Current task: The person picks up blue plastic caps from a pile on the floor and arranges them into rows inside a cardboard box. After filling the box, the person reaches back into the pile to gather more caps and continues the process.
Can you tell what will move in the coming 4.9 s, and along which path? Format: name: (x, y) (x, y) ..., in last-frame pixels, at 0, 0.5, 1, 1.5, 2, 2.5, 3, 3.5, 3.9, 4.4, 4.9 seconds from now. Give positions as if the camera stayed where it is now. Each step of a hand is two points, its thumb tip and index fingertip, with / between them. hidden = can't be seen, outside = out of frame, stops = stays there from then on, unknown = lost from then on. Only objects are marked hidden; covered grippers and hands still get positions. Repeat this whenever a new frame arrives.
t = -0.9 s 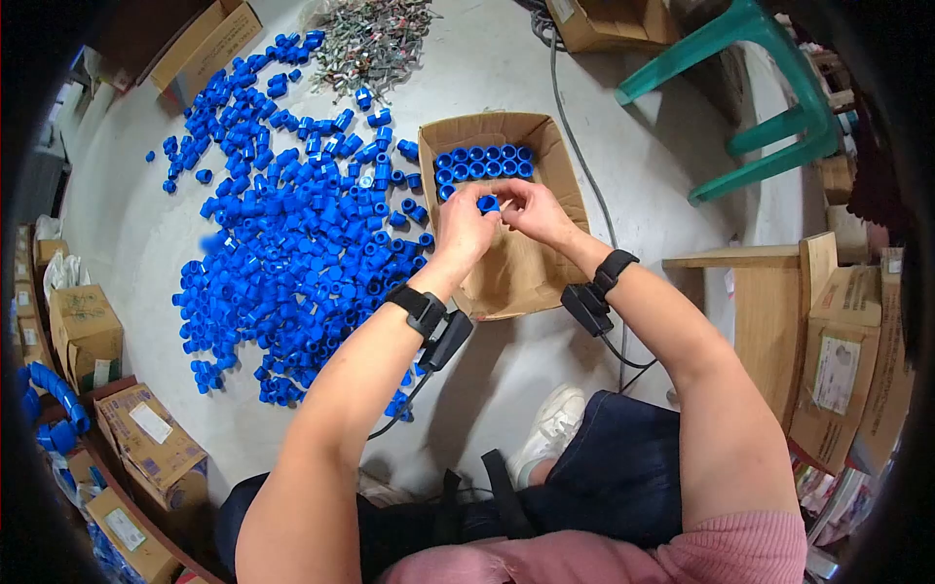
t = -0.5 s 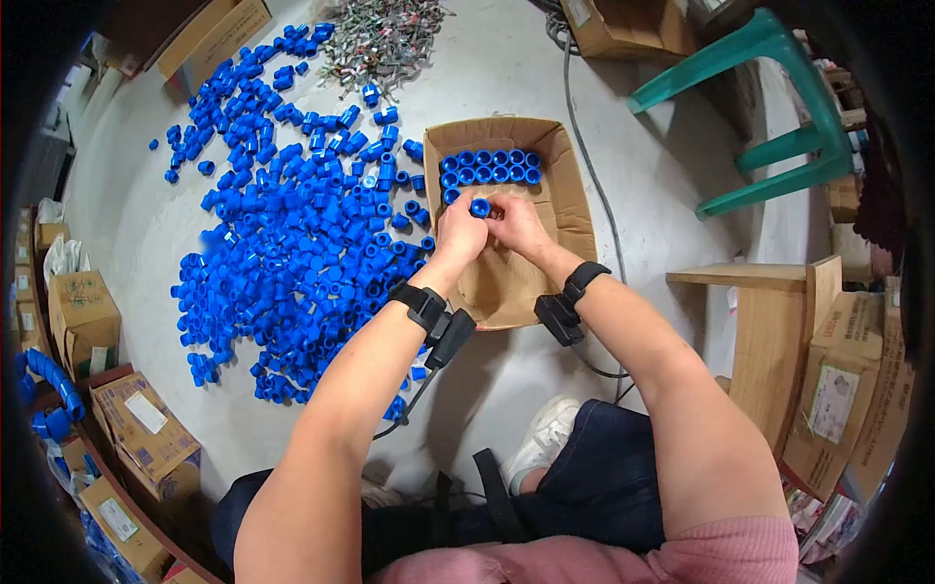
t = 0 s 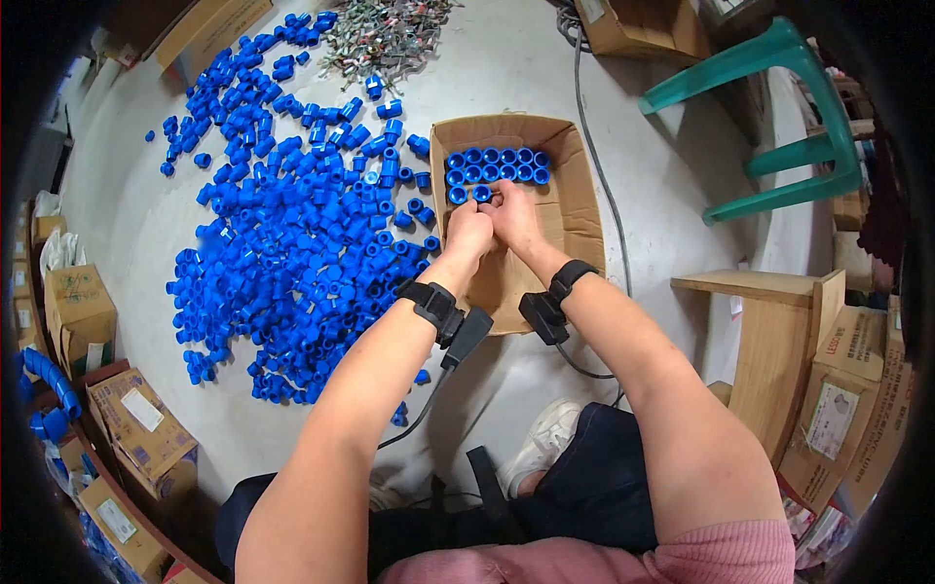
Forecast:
blue plastic cap: hidden hidden hidden hidden hidden (217, 376) (216, 372) (219, 384) (225, 389) (206, 390) (263, 230)
blue plastic cap: hidden hidden hidden hidden (217, 362) (213, 369) (211, 377) (206, 385) (211, 390) (203, 400) (219, 422)
left hand: (485, 215)/(490, 210) (498, 222)/(507, 209) (361, 148)/(377, 161) (115, 339)/(124, 332) (204, 380)/(200, 369) (221, 373)/(208, 360) (216, 376)/(212, 367) (212, 379)/(208, 373) (219, 387)/(214, 377) (212, 396)/(204, 388) (224, 416)/(219, 413)
right hand: (482, 206)/(493, 192) (488, 199)/(495, 191) (479, 182)/(490, 187) (282, 171)/(307, 209) (221, 375)/(216, 362) (236, 371)/(230, 369) (236, 369)/(221, 359) (232, 378)/(221, 368) (239, 387)/(226, 380) (222, 385)/(205, 379) (289, 229)/(264, 209)

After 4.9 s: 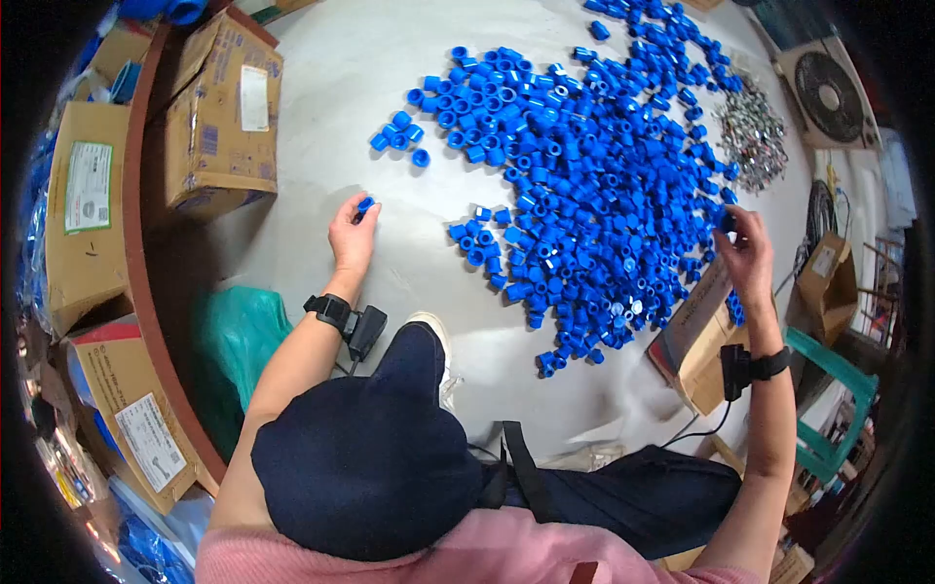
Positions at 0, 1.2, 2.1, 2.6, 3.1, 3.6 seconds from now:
blue plastic cap: (726, 222) (728, 304) stops
blue plastic cap: (364, 206) (736, 343) (739, 327) (737, 316) (765, 315) (765, 315)
left hand: (378, 206)/(367, 197) (721, 345)/(726, 329) (717, 321)/(721, 311) (723, 330)/(724, 313) (753, 283)/(745, 282) (337, 200)/(362, 195)
right hand: (722, 234)/(730, 208) (721, 312)/(725, 303) (726, 327)/(732, 320) (722, 315)/(725, 313) (767, 387)/(760, 394) (754, 533)/(745, 546)

